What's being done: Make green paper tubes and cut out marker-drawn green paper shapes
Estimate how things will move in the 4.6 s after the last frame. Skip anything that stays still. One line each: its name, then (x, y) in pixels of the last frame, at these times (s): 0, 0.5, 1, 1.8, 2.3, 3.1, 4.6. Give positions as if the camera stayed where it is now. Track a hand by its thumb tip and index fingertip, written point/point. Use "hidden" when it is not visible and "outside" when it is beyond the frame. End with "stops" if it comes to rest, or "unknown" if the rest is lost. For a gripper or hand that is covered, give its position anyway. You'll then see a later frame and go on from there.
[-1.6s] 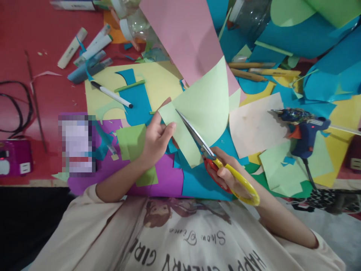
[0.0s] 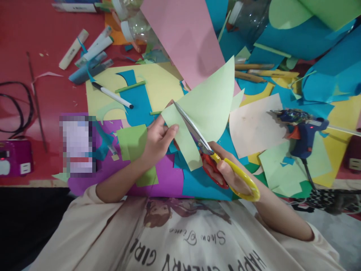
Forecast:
scissors with red and yellow handles: (213, 155) (212, 153) (238, 127) (225, 113) stops
light green paper sheet: (210, 105) (190, 103) stops
light green paper strip: (183, 139) (175, 132) (161, 123) (186, 150) (194, 122) (192, 111) (194, 129)
left hand: (181, 123)/(179, 105) (169, 114)/(166, 97) (146, 109)/(156, 121) (194, 133)/(198, 114) (184, 125)/(184, 119) (167, 104)/(156, 106) (189, 129)/(190, 110)
right hand: (218, 164)/(206, 161) (216, 157)/(203, 157) (225, 134)/(231, 125) (208, 127)/(205, 127) (216, 107)/(225, 110) (223, 107)/(235, 109) (195, 127)/(198, 129)

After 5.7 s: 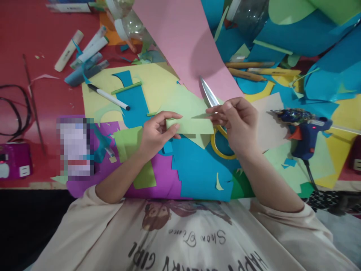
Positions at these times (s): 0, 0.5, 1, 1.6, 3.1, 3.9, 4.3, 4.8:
light green paper strip: (191, 126) (190, 129) (190, 130) (190, 130) (190, 127) (192, 127) (191, 133) (186, 133)
left hand: (180, 125)/(180, 120) (183, 129)/(183, 124) (186, 131)/(186, 123) (181, 125)/(185, 122) (181, 129)/(180, 110) (186, 125)/(180, 142) (191, 129)/(182, 144) (191, 129)/(183, 141)
right hand: (222, 102)/(221, 113) (192, 130)/(198, 128) (192, 129)/(195, 131) (192, 127)/(197, 130) (198, 124)/(202, 127) (214, 113)/(209, 123) (196, 131)/(199, 128) (190, 133)/(193, 133)

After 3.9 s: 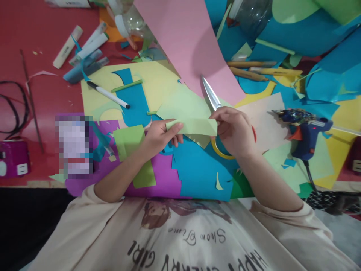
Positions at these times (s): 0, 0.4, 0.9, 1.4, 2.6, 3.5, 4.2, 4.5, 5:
light green paper strip: (193, 126) (192, 132) (187, 132) (187, 132) (192, 129) stops
left hand: (187, 124)/(180, 141) (192, 128)/(183, 144) (192, 128)/(184, 140) (190, 129)/(189, 137) (184, 125)/(183, 130) (182, 127)/(180, 133) (183, 126)/(178, 132) (183, 127)/(179, 134) (184, 129)/(179, 136)
right hand: (216, 112)/(210, 122) (197, 130)/(200, 127) (192, 132)/(194, 132) (191, 133)/(196, 132) (196, 126)/(204, 130) (198, 123)/(208, 127) (199, 124)/(207, 127) (200, 124)/(200, 128) (199, 126)/(202, 129)

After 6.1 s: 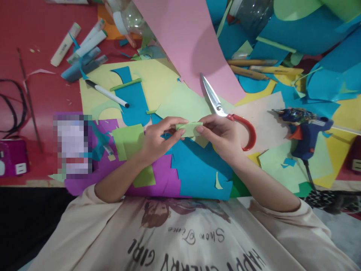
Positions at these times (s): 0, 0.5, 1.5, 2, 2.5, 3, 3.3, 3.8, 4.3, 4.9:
left hand: (186, 131)/(187, 125) (185, 130)/(187, 123) (183, 130)/(188, 123) (182, 126)/(187, 122) (184, 124)/(186, 120) (183, 123)/(185, 118) (183, 122)/(184, 117) (181, 121)/(184, 115) (178, 120)/(182, 113) (183, 123)/(183, 120)
right hand: (195, 128)/(198, 129) (194, 126)/(198, 127) (196, 125)/(198, 129) (196, 125)/(198, 130) (193, 125)/(197, 135) (195, 130)/(199, 115) (195, 129)/(194, 129) (196, 128)/(192, 119) (199, 128)/(192, 118) (201, 126)/(195, 115)

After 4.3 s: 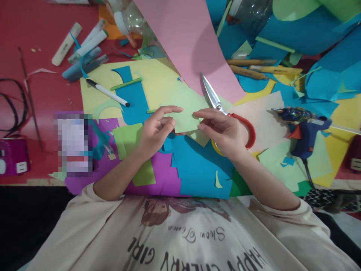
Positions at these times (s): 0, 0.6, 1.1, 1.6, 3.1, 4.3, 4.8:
scissors with red and yellow handles: (221, 109) (221, 109) (221, 109) (221, 109) (221, 109) (222, 119) (226, 119)
light green paper strip: (186, 123) (190, 122) (190, 119) (190, 129) (198, 128) (187, 143) (187, 140)
left hand: (178, 119)/(182, 112) (183, 122)/(183, 119) (184, 126)/(185, 115) (185, 134)/(196, 125) (192, 145)/(194, 139) (186, 134)/(193, 123) (185, 132)/(193, 116)
right hand: (198, 126)/(192, 117) (201, 125)/(195, 114) (203, 122)/(199, 110) (187, 136)/(194, 133) (211, 111)/(213, 110) (221, 128)/(225, 111) (224, 133)/(226, 118)

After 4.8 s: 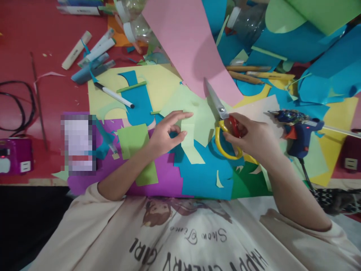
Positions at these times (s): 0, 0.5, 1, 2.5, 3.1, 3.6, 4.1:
scissors with red and yellow handles: (226, 120) (267, 139) (254, 150) (249, 150) (248, 146) (235, 117) (239, 118)
light green paper strip: (190, 139) (189, 141) (192, 145) (192, 149) (191, 146) (192, 139) (196, 138)
left hand: (188, 132)/(195, 117) (188, 136)/(196, 115) (187, 141)/(201, 120) (189, 143)/(204, 125) (188, 139)/(200, 120) (191, 135)/(195, 112) (190, 141)/(203, 122)
right hand: (224, 134)/(226, 119) (253, 159)/(255, 127) (249, 165)/(243, 142) (246, 161)/(235, 144) (241, 153)/(236, 142) (233, 131)/(236, 119) (197, 145)/(200, 130)

